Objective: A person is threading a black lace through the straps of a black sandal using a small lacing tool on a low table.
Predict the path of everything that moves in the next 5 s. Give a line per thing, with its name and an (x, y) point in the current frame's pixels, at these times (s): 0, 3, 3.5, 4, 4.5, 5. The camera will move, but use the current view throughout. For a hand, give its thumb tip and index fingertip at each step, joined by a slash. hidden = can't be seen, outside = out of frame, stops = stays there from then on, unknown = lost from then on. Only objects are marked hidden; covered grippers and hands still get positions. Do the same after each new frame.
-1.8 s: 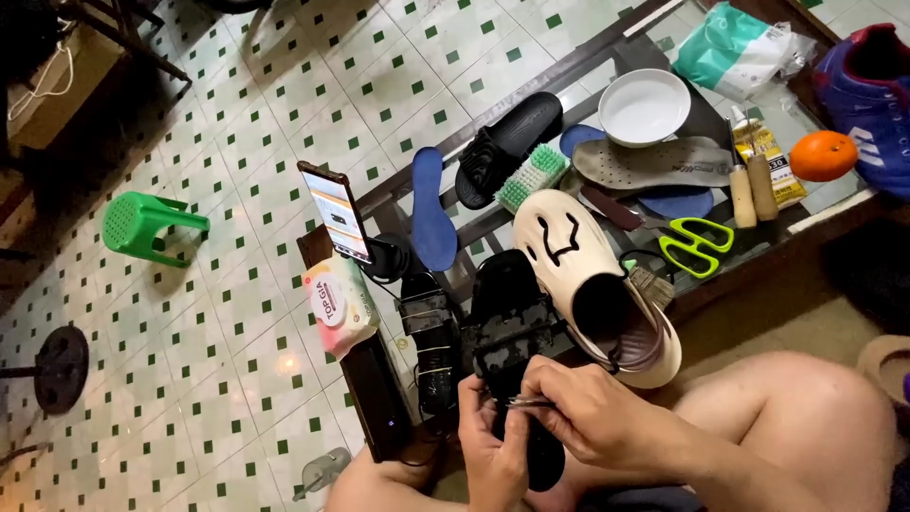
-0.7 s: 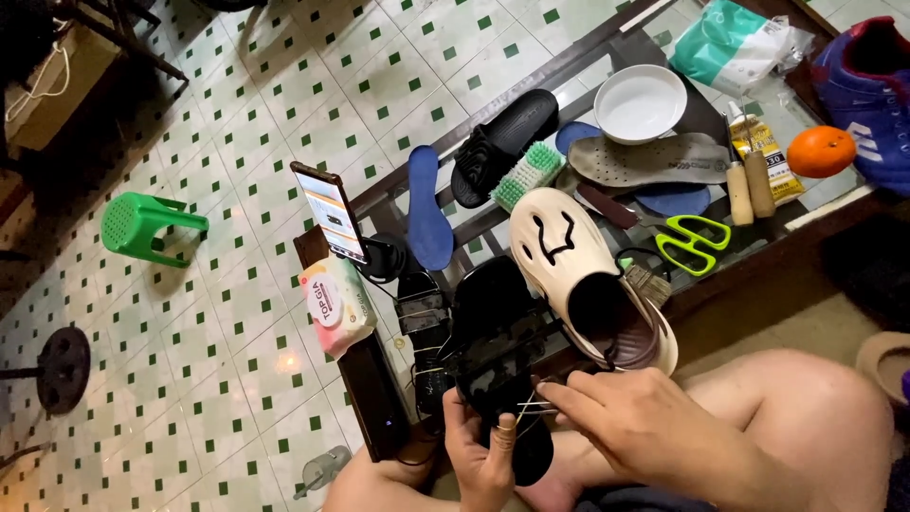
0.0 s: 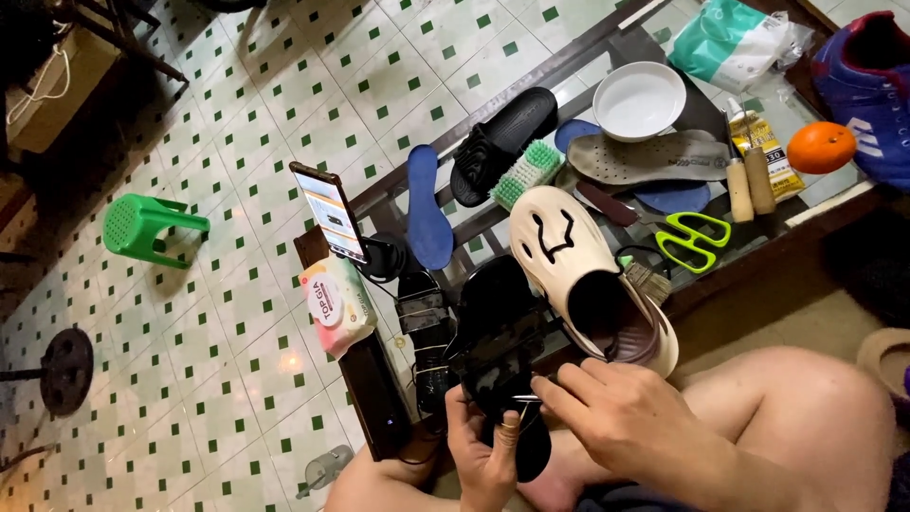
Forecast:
black sandal with camouflage straps: (502, 361) hidden (495, 355) (486, 352) (480, 350) (513, 323)
metal tweezers: (528, 400) (527, 423) (528, 441) (534, 390) (538, 352) (541, 323)
right hand: (562, 408)/(536, 375) (546, 407)/(529, 397) (544, 450)/(506, 430) (483, 329)/(480, 319) (499, 384)/(487, 362) (521, 354)/(510, 344)

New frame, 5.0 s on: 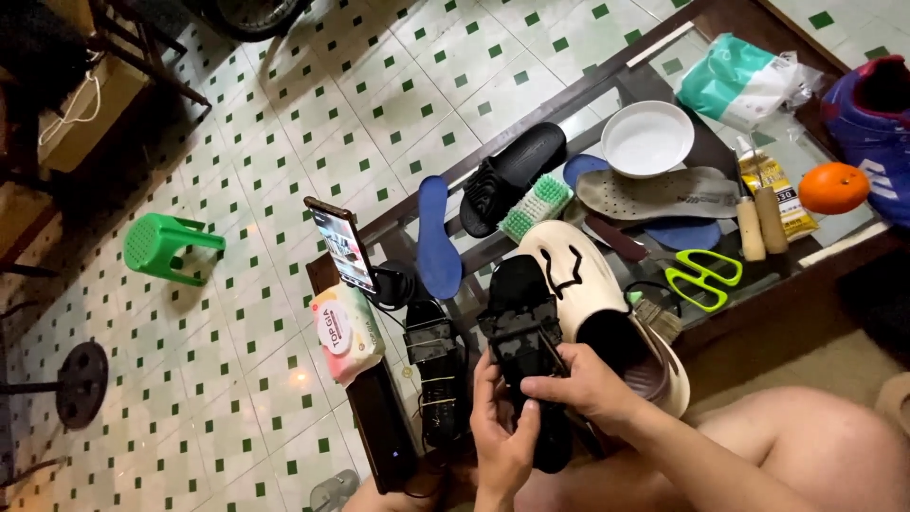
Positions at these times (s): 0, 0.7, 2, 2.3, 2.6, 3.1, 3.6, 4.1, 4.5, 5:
black sandal with camouflage straps: (525, 356) (551, 334) (552, 333) (552, 333) (551, 331) (548, 331) (546, 332) (548, 332) (547, 339) (545, 353)
metal tweezers: (553, 356) hidden (576, 323) (576, 323) (573, 320) (569, 319) (568, 322) (570, 321) (568, 327) (566, 348)
left hand: (534, 407)/(507, 355) (333, 268)/(320, 232) unknown
right hand: (533, 388)/(521, 377) (546, 365)/(537, 344) (547, 362)/(538, 346) (547, 361)/(538, 348) (544, 357)/(537, 349) (544, 357)/(533, 350) (542, 361)/(530, 352) (546, 359)/(535, 352) (555, 364)/(544, 362) (555, 379)/(552, 386)

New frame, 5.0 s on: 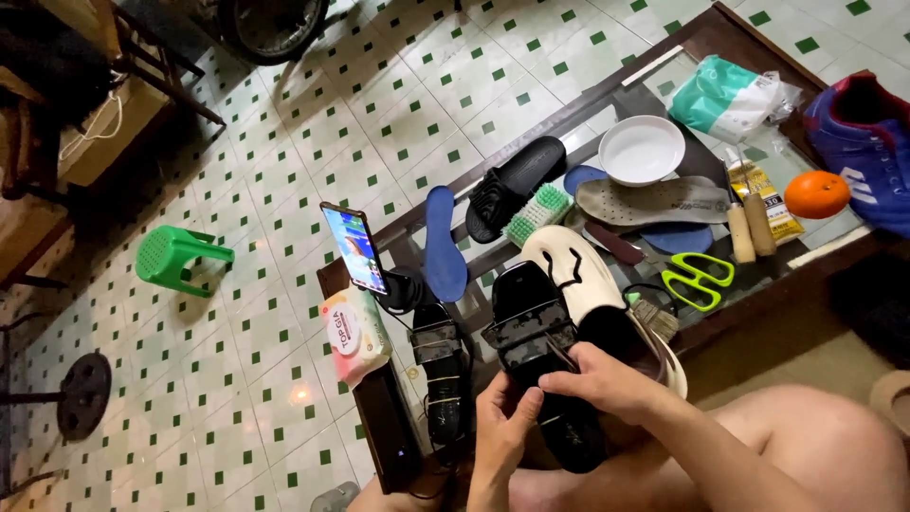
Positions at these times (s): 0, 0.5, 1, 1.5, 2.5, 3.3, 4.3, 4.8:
black sandal with camouflage straps: (540, 358) (534, 363) (535, 363) (537, 370) (509, 372) (546, 375) (536, 373) (549, 381)
metal tweezers: (560, 354) (567, 358) (582, 386) (568, 429) (571, 367) (553, 397) (572, 397) (575, 360)
black lace: hidden hidden hidden hidden hidden (553, 360) (541, 409) (554, 380)
left hand: (539, 393)/(540, 370) (530, 396)/(533, 371) (535, 398)/(537, 375) (529, 407)/(534, 390) (497, 394)/(508, 382) (534, 403)/(543, 388) (531, 410)/(538, 389) (541, 415)/(547, 385)
right hand: (550, 384)/(547, 391) (553, 376)/(548, 386) (578, 400)/(556, 389) (570, 421)/(560, 409) (594, 380)/(586, 369) (554, 415)/(536, 362) (590, 411)/(593, 397) (594, 370)/(593, 362)

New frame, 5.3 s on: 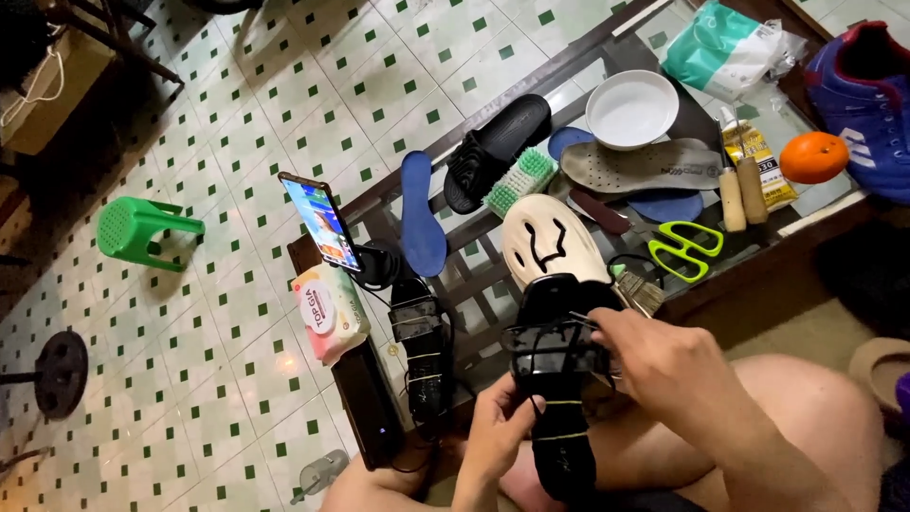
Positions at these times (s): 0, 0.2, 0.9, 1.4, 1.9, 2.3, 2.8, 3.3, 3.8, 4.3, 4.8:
black sandal with camouflage straps: (556, 377) (542, 367) (531, 361) (532, 360) (530, 359) (533, 357) (551, 392) (548, 386) (561, 407) (578, 418) (581, 417)
metal tweezers: (584, 320) (590, 342) (562, 382) (559, 374) (561, 376) (557, 375) (625, 301) (652, 365) (655, 447) (595, 421) (567, 424)
black lace: (569, 338) (550, 339) (549, 352) (542, 346) (541, 346) (548, 347) (601, 353) (604, 362) (614, 389) (582, 412) (585, 380)
left hand: (538, 402)/(547, 385) (524, 396)/(537, 377) (521, 394)/(528, 366) (523, 393)/(530, 368) (523, 392)/(531, 367) (527, 391)/(534, 367) (527, 418)/(548, 392) (532, 412)/(547, 389) (542, 434)/(559, 413) (562, 453)/(577, 419) (559, 441)/(577, 416)
right hand: (609, 350)/(596, 310) (612, 360)/(603, 343) (575, 395)/(573, 377) (586, 388)/(585, 372) (573, 391)/(581, 374) (574, 393)/(578, 379) (640, 274)/(640, 265) (667, 390)/(676, 365) (681, 475)/(671, 450) (618, 450)/(606, 420) (615, 454)/(599, 438)

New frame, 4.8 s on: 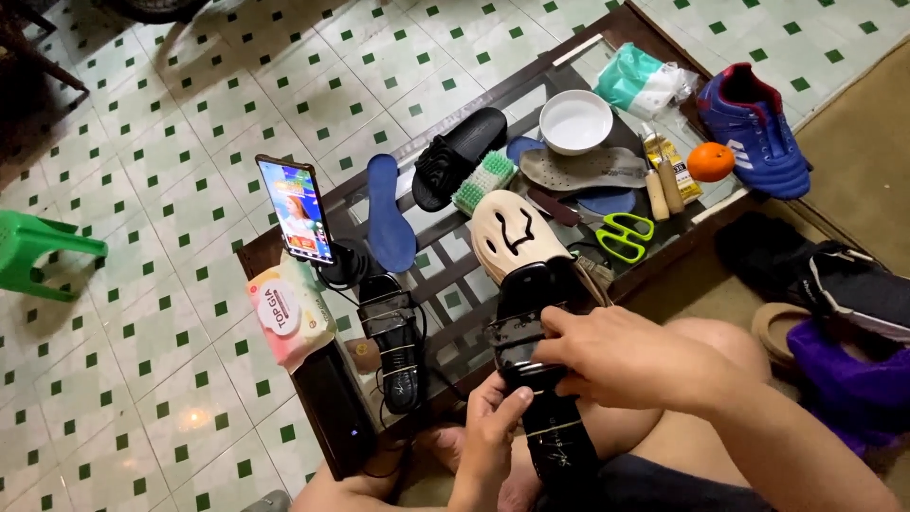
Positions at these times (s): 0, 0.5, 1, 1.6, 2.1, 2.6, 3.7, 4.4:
black sandal with camouflage straps: (542, 370) (579, 393) (542, 376) (532, 373) (526, 372) (524, 368) (547, 381) (544, 381)
metal tweezers: (536, 368) (567, 371) (599, 373) (581, 394) (574, 391) (562, 385) (773, 160) (601, 98)
black lace: (547, 327) (632, 398) (470, 300) (450, 314) (439, 317) (441, 314) (683, 246) (566, 218)
left hand: (525, 394)/(538, 371) (560, 417)/(574, 394) (530, 403)/(541, 378) (534, 413)/(537, 383) (528, 410)/(529, 378) (533, 407)/(532, 373) (549, 413)/(561, 389) (539, 415)/(544, 384)
right hand: (578, 385)/(564, 373) (512, 288)/(514, 283) (645, 409)/(610, 362) (597, 403)/(599, 393) (596, 415)/(589, 381) (591, 398)/(581, 367) (789, 166)/(793, 167) (677, 115)/(673, 111)

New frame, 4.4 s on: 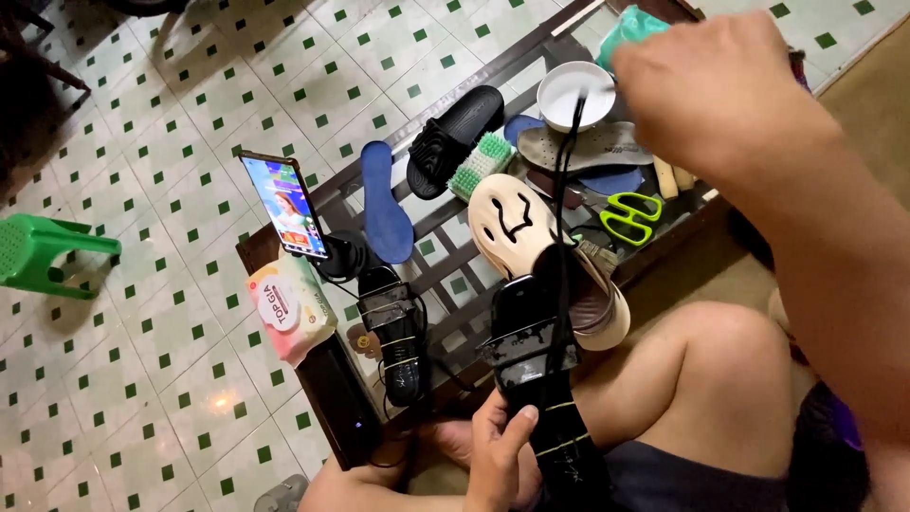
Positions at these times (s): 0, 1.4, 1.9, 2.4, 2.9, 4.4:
black sandal with camouflage straps: (539, 381) (535, 376) (531, 378) (516, 369) (513, 368) (525, 366)
metal tweezers: (594, 85) (563, 381) (624, 283) (537, 421) (562, 456) (552, 477)
black lace: (560, 213) (568, 285) (591, 265) (573, 262) (571, 274) (574, 294)
left hand: (533, 416)/(539, 384) (533, 409)/(537, 383) (529, 410)/(535, 381) (522, 409)/(527, 379) (515, 412)/(516, 368) (540, 422)/(524, 374)
right hand: (676, 102)/(671, 97) (581, 395)/(579, 377) (652, 290)/(653, 279) (561, 419)/(530, 400) (567, 430)/(547, 411) (568, 426)/(550, 416)

